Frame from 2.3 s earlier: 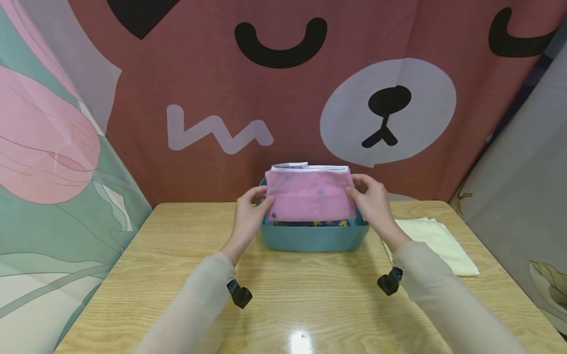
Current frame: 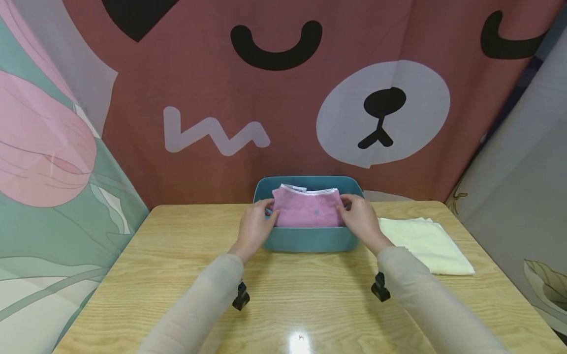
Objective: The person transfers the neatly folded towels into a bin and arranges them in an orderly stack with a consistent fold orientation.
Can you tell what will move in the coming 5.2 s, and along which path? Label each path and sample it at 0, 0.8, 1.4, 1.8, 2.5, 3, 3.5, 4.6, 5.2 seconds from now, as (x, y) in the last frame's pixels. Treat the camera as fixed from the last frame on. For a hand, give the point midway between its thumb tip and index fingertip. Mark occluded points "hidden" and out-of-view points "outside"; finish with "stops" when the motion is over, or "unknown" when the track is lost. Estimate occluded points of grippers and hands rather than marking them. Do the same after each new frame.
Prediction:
left hand: (280, 206) (280, 207) (286, 208) (298, 210) (319, 223) (335, 235) (348, 244) (371, 263) (376, 260)
right hand: (341, 202) (341, 202) (344, 200) (353, 204) (383, 213) (402, 222) (419, 232) (459, 245) (471, 244)

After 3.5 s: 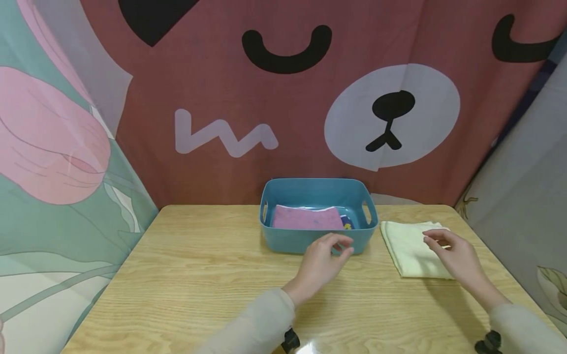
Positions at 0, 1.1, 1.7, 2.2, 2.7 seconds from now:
left hand: (356, 246) (379, 266) (384, 263) (392, 262) (396, 260)
right hand: (428, 236) (469, 250) (481, 249) (483, 248) (478, 249)

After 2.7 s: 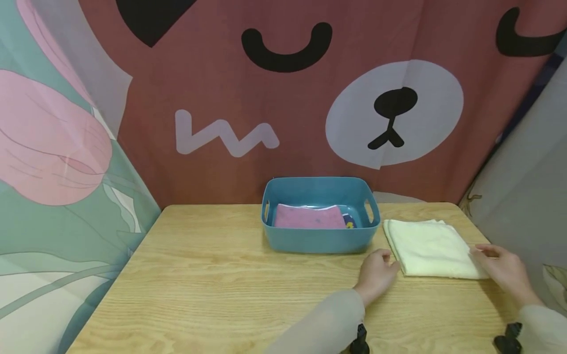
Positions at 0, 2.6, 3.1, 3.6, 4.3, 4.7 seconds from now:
pale yellow folded towel: (432, 248) (436, 258) (436, 258) (441, 258) (441, 263) (437, 267)
right hand: (483, 247) (471, 250) (479, 248) unknown

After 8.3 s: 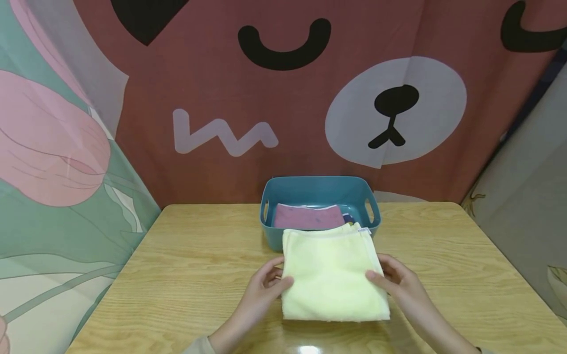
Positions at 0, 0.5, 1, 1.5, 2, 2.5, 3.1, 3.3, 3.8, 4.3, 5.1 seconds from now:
pale yellow folded towel: (332, 273) (330, 263) (325, 249) (323, 234) (323, 220) (323, 209) (320, 195) (320, 192) (317, 194) (317, 201) (316, 207)
left hand: (295, 269) (291, 258) (287, 242) (284, 228) (285, 216) (287, 204) (286, 192) (287, 189) (288, 191) (289, 200) (286, 207)
right hand: (369, 262) (368, 253) (364, 240) (361, 224) (360, 210) (358, 199) (353, 188) (353, 184) (349, 188) (346, 196) (346, 204)

